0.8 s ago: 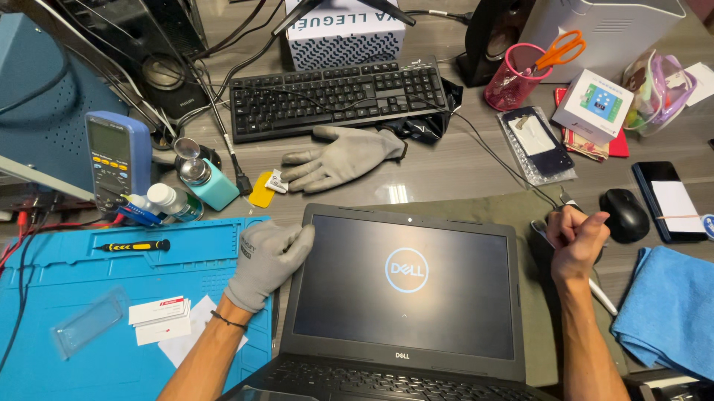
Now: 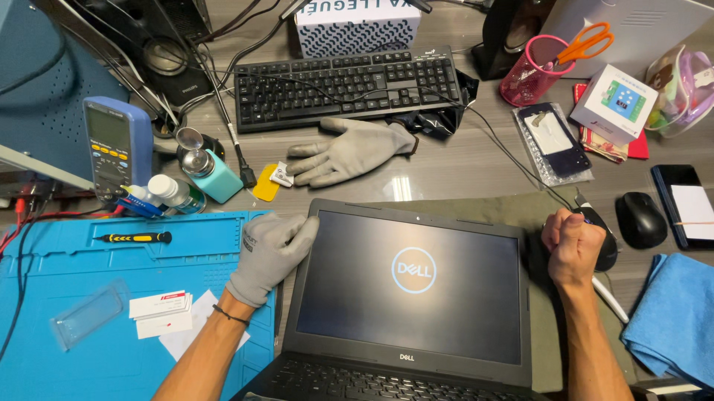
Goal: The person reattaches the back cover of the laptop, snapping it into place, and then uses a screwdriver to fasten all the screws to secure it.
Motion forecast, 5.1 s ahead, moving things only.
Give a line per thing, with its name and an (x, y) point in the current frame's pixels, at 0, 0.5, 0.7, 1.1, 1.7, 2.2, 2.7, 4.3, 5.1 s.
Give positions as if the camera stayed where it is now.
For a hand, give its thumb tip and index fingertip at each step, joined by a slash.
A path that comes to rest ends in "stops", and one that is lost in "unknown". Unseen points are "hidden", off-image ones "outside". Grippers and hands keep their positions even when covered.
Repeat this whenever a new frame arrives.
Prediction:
left hand: (302, 218)/(282, 248) (302, 217)/(283, 246) (299, 217)/(284, 244) (302, 219)/(280, 244) (252, 200)/(240, 229) outside outside outside/(325, 311) (341, 251)/(351, 208)
right hand: (578, 216)/(559, 248) (577, 213)/(558, 247) (583, 213)/(562, 250) (596, 208)/(560, 242) (612, 207)/(590, 240) outside outside unknown

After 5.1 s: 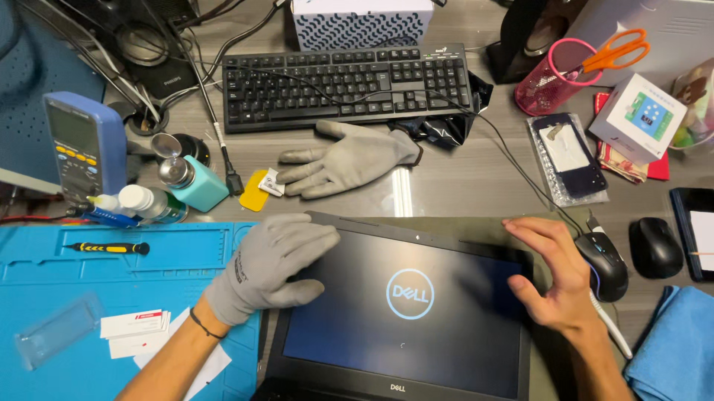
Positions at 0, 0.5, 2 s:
left hand: (324, 287)/(335, 240) (332, 264)/(340, 226) (317, 232)/(327, 225)
right hand: (515, 280)/(513, 233) (498, 255)/(498, 225) (486, 249)/(482, 240)

